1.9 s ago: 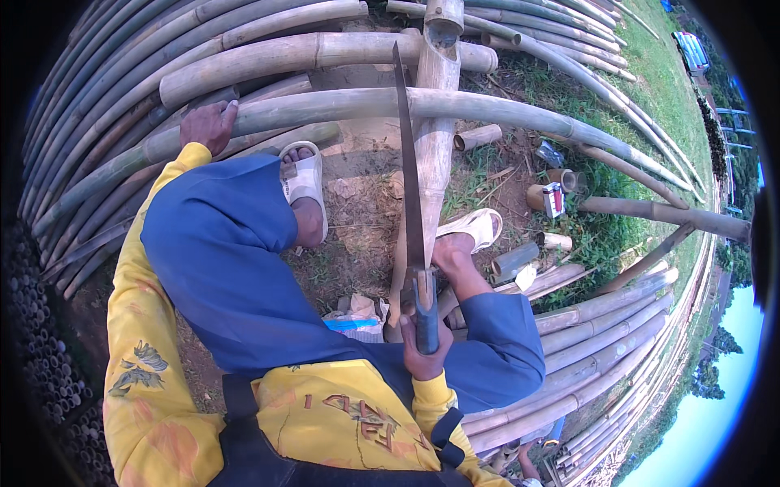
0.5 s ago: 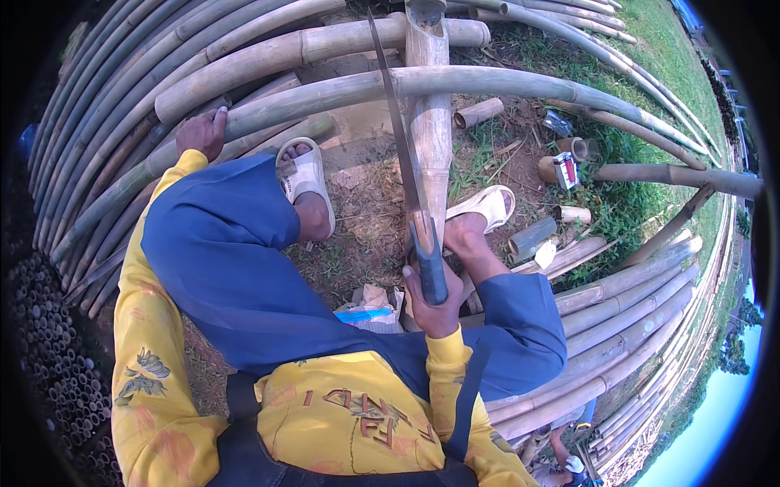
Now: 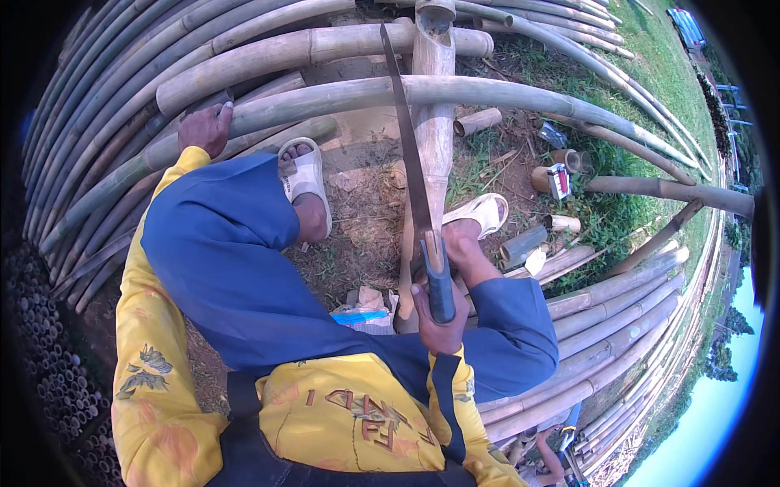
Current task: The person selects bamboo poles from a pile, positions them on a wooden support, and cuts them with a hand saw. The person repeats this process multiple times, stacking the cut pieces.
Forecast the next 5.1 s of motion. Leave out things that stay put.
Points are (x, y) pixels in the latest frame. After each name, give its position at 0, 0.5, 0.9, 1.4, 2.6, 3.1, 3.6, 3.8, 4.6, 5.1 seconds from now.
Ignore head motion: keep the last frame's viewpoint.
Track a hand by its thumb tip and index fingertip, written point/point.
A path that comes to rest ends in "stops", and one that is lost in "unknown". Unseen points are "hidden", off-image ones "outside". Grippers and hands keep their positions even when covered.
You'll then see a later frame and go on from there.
hand saw: (414, 183) (414, 176) (412, 133) (410, 134) (426, 190) (423, 162) (416, 141) (409, 128) (419, 160) (423, 146)
right hand: (413, 275)/(421, 267) (416, 279)/(425, 258) (412, 235)/(419, 224) (409, 238)/(415, 223) (429, 297)/(436, 280) (427, 268)/(433, 257) (417, 245)/(423, 238) (409, 225)/(416, 215) (423, 254)/(431, 246) (428, 249)/(434, 242)

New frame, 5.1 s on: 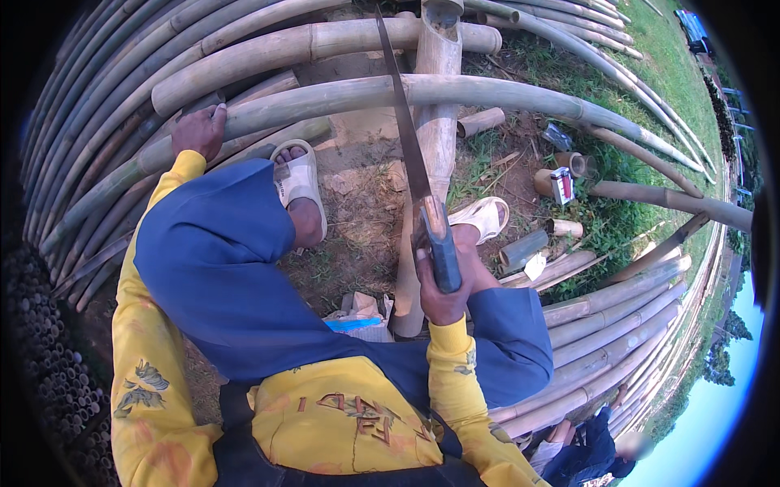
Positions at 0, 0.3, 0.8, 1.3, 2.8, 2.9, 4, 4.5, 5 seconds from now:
hand saw: (412, 152) (407, 178) (405, 167) (418, 222) (422, 181) (413, 108) (400, 126) (410, 126) (408, 90)
long gray-green bamboo pole: (373, 91) (366, 89) (365, 94) (369, 98) (365, 95) (366, 92) (366, 90) (367, 97) (367, 68)
left hand: (221, 107)/(215, 111) (216, 114)/(209, 117) (217, 115)/(209, 118) (218, 115)/(212, 117) (230, 109)/(223, 114) (235, 104)/(229, 110) (222, 108)/(216, 113) (224, 114)/(219, 118) (225, 79)/(215, 92)
right hand: (418, 261)/(424, 253) (408, 284)/(418, 272) (407, 277)/(418, 265) (418, 323)/(428, 309) (428, 298)/(432, 288) (423, 232)/(423, 231) (401, 215)/(407, 210) (418, 224)/(425, 230) (420, 191)/(427, 197)

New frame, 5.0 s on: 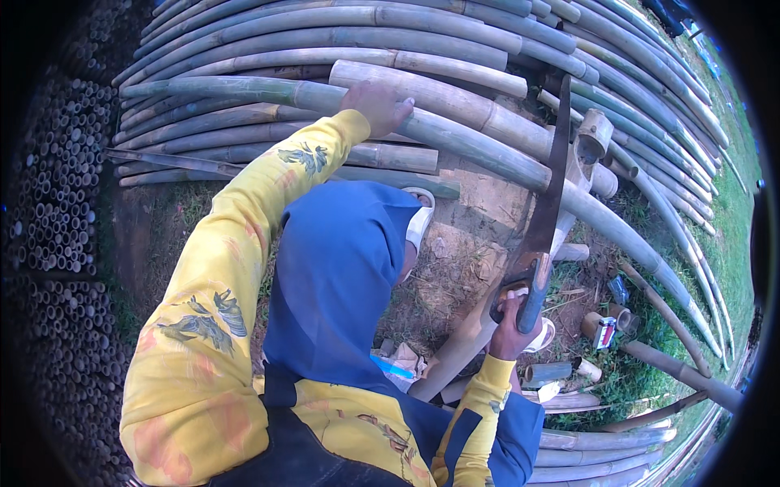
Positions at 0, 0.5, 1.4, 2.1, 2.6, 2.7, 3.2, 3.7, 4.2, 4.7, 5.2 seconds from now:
hand saw: (547, 209) (541, 228) (524, 236) (526, 271) (621, 313) (624, 325) (613, 312) (597, 355) (575, 330) (546, 297) (531, 270)
long gray-green bamboo pole: (524, 170) (514, 192) (507, 189) (509, 193) (511, 194) (508, 192) (508, 189) (509, 195) (508, 195) (514, 191) (514, 193)
left hand: (413, 101)/(393, 103) (404, 130)/(387, 130) (387, 123)/(374, 120) (389, 125)/(379, 120) (403, 132)/(388, 126) (408, 139)/(389, 127) (386, 166)/(386, 122) (375, 162)/(372, 126) (428, 176)/(416, 161) (412, 169)/(416, 137) (420, 170)/(423, 139)
right hand: (513, 292)/(515, 299) (503, 317)/(508, 322) (486, 310)/(498, 300) (496, 351)/(506, 347) (520, 430)/(518, 430) (538, 427)/(531, 431) (536, 418)/(527, 422) (526, 436)/(528, 440) (512, 433)/(516, 436) (505, 390)/(513, 388) (492, 357)/(505, 350)

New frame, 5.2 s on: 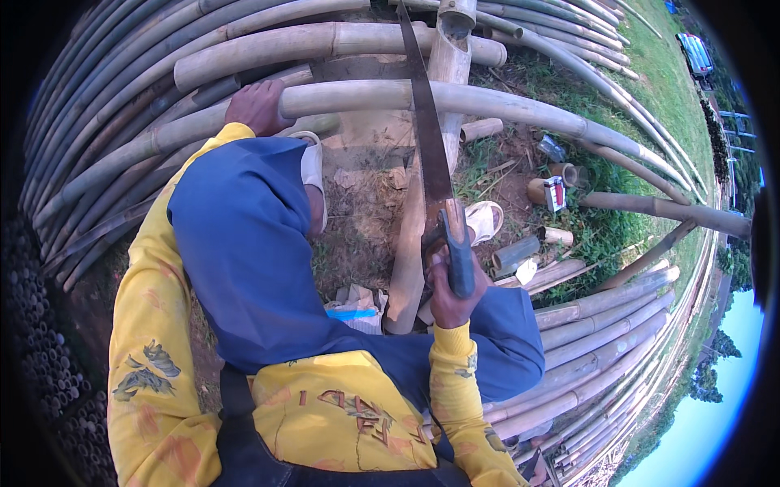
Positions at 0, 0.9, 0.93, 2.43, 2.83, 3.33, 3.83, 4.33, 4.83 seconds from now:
hand saw: (433, 156) (427, 151) (424, 162) (421, 210) (420, 194) (420, 214) (422, 208) (425, 192) (422, 100)
left hand: (288, 118)/(278, 90) (295, 123)/(286, 95) (293, 122)/(284, 94) (286, 120)/(276, 91) (285, 123)/(276, 92) (280, 121)/(273, 89) (285, 119)/(280, 90) (285, 120)/(279, 89) (292, 124)/(288, 102)
right hand: (437, 258)/(446, 246) (418, 254)/(426, 241) (418, 266)/(425, 255) (414, 314)/(425, 290) (416, 303)/(426, 280) (418, 315)/(425, 298) (418, 317)/(427, 296) (421, 284)/(431, 268) (418, 177)/(424, 168)

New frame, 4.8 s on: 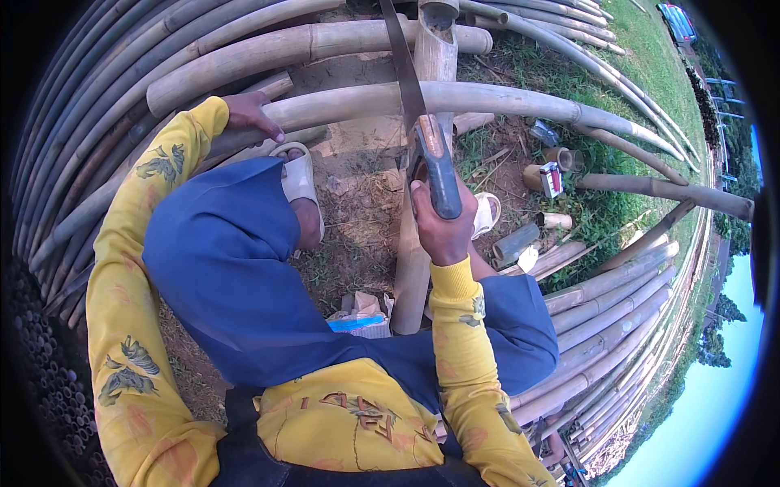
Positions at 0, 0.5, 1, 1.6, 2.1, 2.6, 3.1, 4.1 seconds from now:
hand saw: (412, 103) (424, 157) (423, 171) (422, 160) (419, 136) (420, 143) stops
right hand: (415, 185)/(420, 175) (422, 265)/(428, 252) (425, 274)/(431, 268) (423, 263)/(428, 261) (420, 239)/(426, 228) (422, 254)/(428, 240) (422, 255)/(427, 240) (420, 262)/(426, 247)

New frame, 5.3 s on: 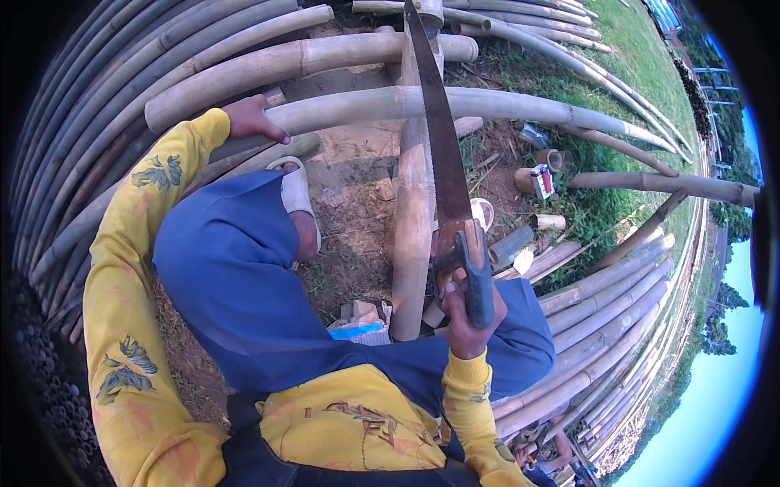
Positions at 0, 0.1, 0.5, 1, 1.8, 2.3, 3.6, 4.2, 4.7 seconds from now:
hand saw: (447, 170) (443, 166) (431, 164) (416, 166) (404, 178) (398, 154) (394, 129) (399, 189) (403, 197)
long gray-green bamboo pole: (375, 103) (375, 96) (371, 87) (368, 89) stops
left hand: (281, 139)/(269, 111) (277, 129)/(268, 96) (266, 121)/(268, 97) (275, 119)/(263, 94) (276, 118)/(267, 95) (277, 118)/(267, 96) (276, 117)/(270, 93) (271, 122)/(269, 101) (275, 127)/(274, 107)
right hand: (451, 284)/(458, 276) (450, 278)/(456, 270) (441, 276)/(448, 265) (426, 275)/(433, 263) (405, 283)/(410, 277) (396, 263)/(403, 245) (390, 219)/(396, 210) (396, 280)/(404, 266) (405, 291)/(413, 274)

